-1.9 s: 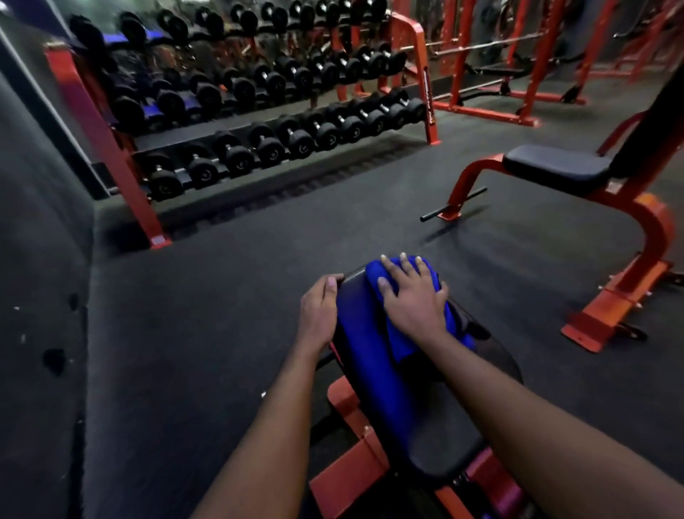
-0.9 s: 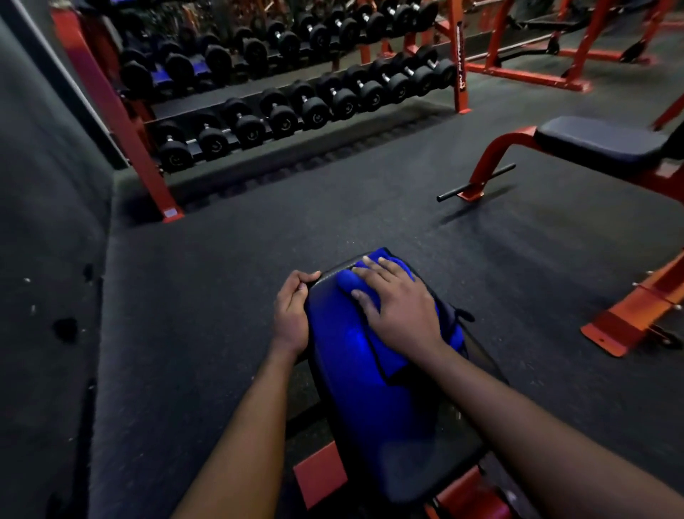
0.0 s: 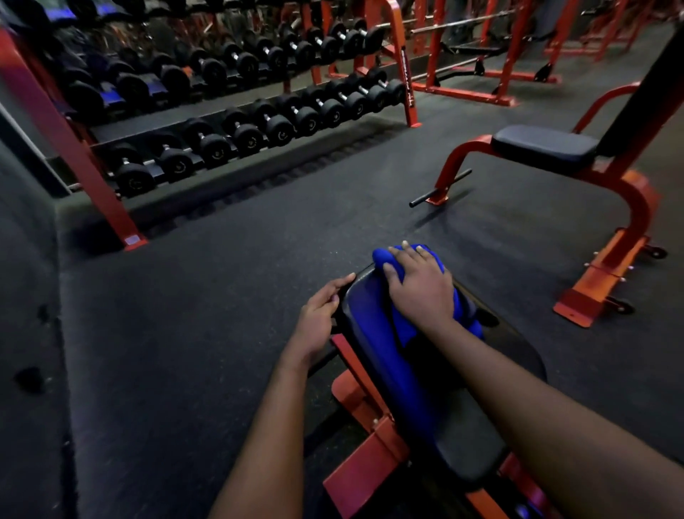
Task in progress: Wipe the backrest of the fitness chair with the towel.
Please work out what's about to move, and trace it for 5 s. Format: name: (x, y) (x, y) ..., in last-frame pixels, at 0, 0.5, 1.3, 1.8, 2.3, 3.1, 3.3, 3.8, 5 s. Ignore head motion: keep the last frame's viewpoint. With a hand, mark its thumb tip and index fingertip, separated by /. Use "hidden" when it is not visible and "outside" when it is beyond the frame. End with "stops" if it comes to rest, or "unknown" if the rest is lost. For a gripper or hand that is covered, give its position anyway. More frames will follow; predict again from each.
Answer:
blue towel: (422, 294) (414, 301) (444, 308) (478, 330) (511, 355) (491, 411) (515, 370) (460, 423) (479, 337)
left hand: (336, 299)/(355, 279) (332, 305)/(348, 282) (357, 268)/(360, 285) (354, 269)/(363, 285) (348, 271)/(359, 289) (352, 310)/(335, 291) (352, 308)/(337, 289) (350, 307)/(338, 290) (341, 307)/(343, 300)
right hand: (388, 268)/(391, 251) (378, 279)/(383, 261) (411, 283)/(418, 261) (443, 294)/(450, 275) (498, 307)/(517, 300) (486, 383)/(508, 363) (525, 344)/(537, 333) (428, 384)/(436, 351) (459, 300)/(464, 296)

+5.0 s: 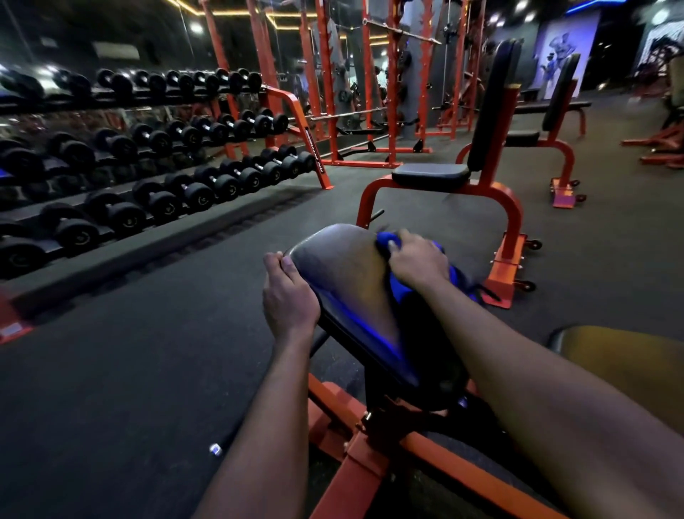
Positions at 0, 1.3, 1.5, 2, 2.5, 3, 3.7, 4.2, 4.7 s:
blue towel: (419, 275) (399, 345) (373, 309) (385, 260) (379, 304) (385, 272) (440, 307) (454, 304) (397, 298)
left hand: (283, 260)/(285, 260) (254, 265)/(287, 275) (258, 265)/(284, 276) (287, 250)/(292, 250) (267, 240)/(292, 252) (276, 248)/(285, 251) (294, 253)/(287, 255) (288, 255)/(282, 254) (273, 261)/(277, 252)
right hand: (393, 242)/(396, 244) (348, 344)/(331, 314) (314, 303)/(305, 278) (360, 230)/(362, 224) (331, 305)/(316, 283) (342, 252)/(341, 239) (418, 271)/(422, 260) (464, 277)/(469, 274) (363, 262)/(361, 249)

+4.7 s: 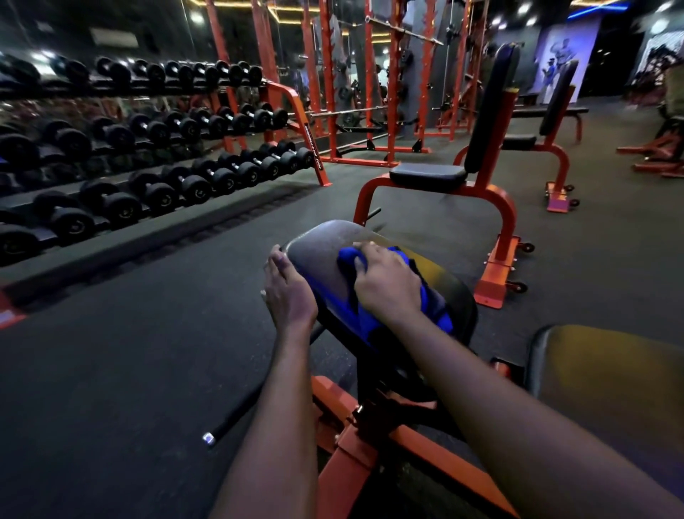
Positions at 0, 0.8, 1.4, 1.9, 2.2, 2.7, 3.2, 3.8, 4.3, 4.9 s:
blue towel: (391, 294) (362, 293) (441, 326) (450, 335) (456, 307) (424, 265) (448, 280) (392, 247) (329, 234) (305, 246)
left hand: (272, 254)/(276, 246) (265, 254)/(276, 258) (298, 252)/(267, 258) (300, 251)/(269, 258) (301, 250)/(269, 257) (300, 251)/(272, 256) (300, 251)/(272, 255) (296, 254)/(272, 255) (294, 254)/(270, 254) (235, 239)/(245, 242)
right hand: (359, 258)/(357, 246) (312, 273)/(308, 252) (446, 303)/(460, 305) (458, 312)/(474, 314) (468, 285)/(479, 294) (409, 237)/(410, 239) (442, 253)/(452, 263) (376, 226)/(380, 228) (305, 222)/(301, 223) (279, 209)/(274, 211)

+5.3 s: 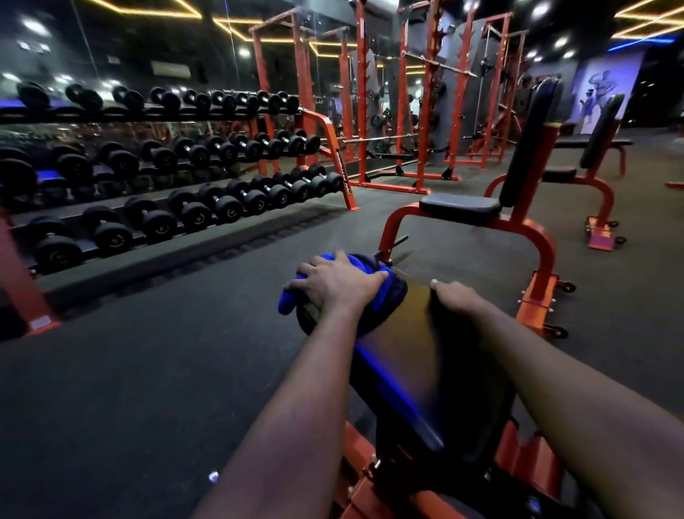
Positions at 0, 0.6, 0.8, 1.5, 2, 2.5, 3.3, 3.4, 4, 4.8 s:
blue towel: (347, 289) (328, 301) (327, 301) (351, 349) (351, 351) (374, 381) (426, 397) (448, 412) (405, 302) (431, 409)
left hand: (388, 271)/(338, 266) (328, 288)/(314, 280) (328, 293)/(316, 259) (359, 342)/(325, 308) (357, 340)/(314, 313) (385, 363)/(340, 327) (476, 424)/(460, 367) (499, 467)/(489, 401) (421, 292)/(422, 270) (435, 398)/(434, 349)
right hand: (434, 280)/(445, 295) (438, 280)/(446, 294) (436, 280)/(443, 296) (439, 282)/(444, 298) (446, 283)/(440, 294) (507, 367)/(497, 350) (513, 372)/(495, 353) (510, 368)/(494, 355) (522, 379)/(500, 352) (461, 366)/(467, 347)

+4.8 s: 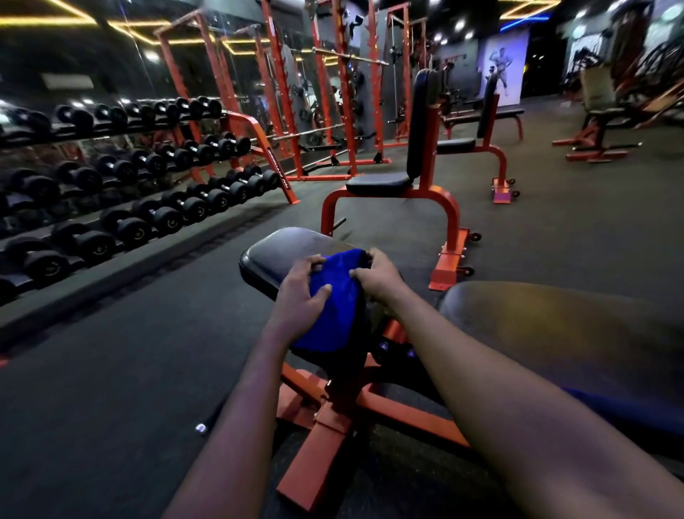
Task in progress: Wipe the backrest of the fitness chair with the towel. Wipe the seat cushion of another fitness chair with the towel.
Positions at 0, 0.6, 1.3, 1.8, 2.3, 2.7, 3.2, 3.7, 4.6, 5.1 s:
blue towel: (331, 302) (284, 223) (304, 165) (263, 89) outside outside outside (14, 50) (146, 69) (213, 72)
left hand: (328, 289)/(325, 262) (250, 200)/(244, 203) (288, 139)/(283, 143) (220, 74)/(212, 76) outside outside outside outside (138, 64)/(136, 63) (219, 60)/(216, 64)
right hand: (348, 274)/(352, 264) (276, 184)/(273, 178) (324, 136)/(320, 134) (302, 42)/(299, 43) outside outside outside (39, 41)/(39, 31) (159, 54)/(160, 56) (213, 67)/(225, 74)

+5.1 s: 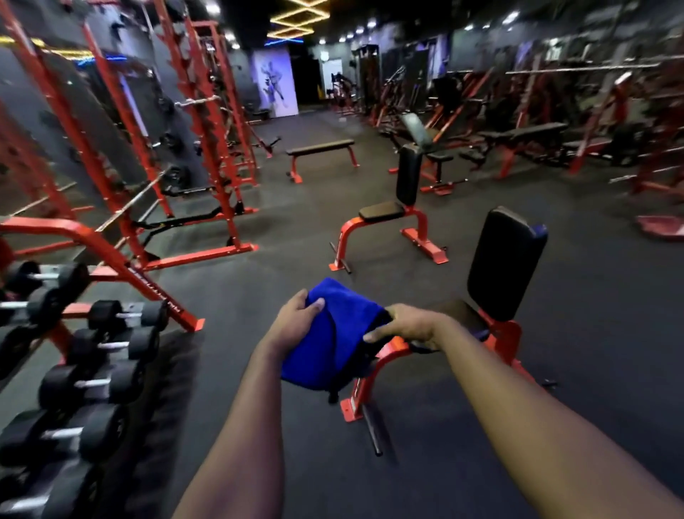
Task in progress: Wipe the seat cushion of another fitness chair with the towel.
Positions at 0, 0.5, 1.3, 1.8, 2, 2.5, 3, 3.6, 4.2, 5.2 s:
blue towel: (331, 337) (361, 276) (364, 255) (370, 258) (369, 258) (366, 254) (367, 256) (371, 255) (425, 289) (427, 332)
left hand: (324, 300)/(317, 310) (354, 254)/(349, 262) (368, 231)/(362, 225) (360, 228)/(364, 222) (368, 224)/(365, 224) (354, 228)/(356, 220) (361, 234)/(366, 222) (366, 232)/(360, 235) (397, 267)/(393, 267) (395, 329)/(389, 336)
right hand: (360, 341)/(364, 335) (365, 260)/(368, 251) (361, 249)/(369, 247) (377, 249)/(385, 244) (370, 248)/(376, 243) (379, 244)/(384, 233) (366, 230)/(377, 232) (375, 229)/(387, 234) (422, 282)/(433, 278) (410, 328)/(415, 315)

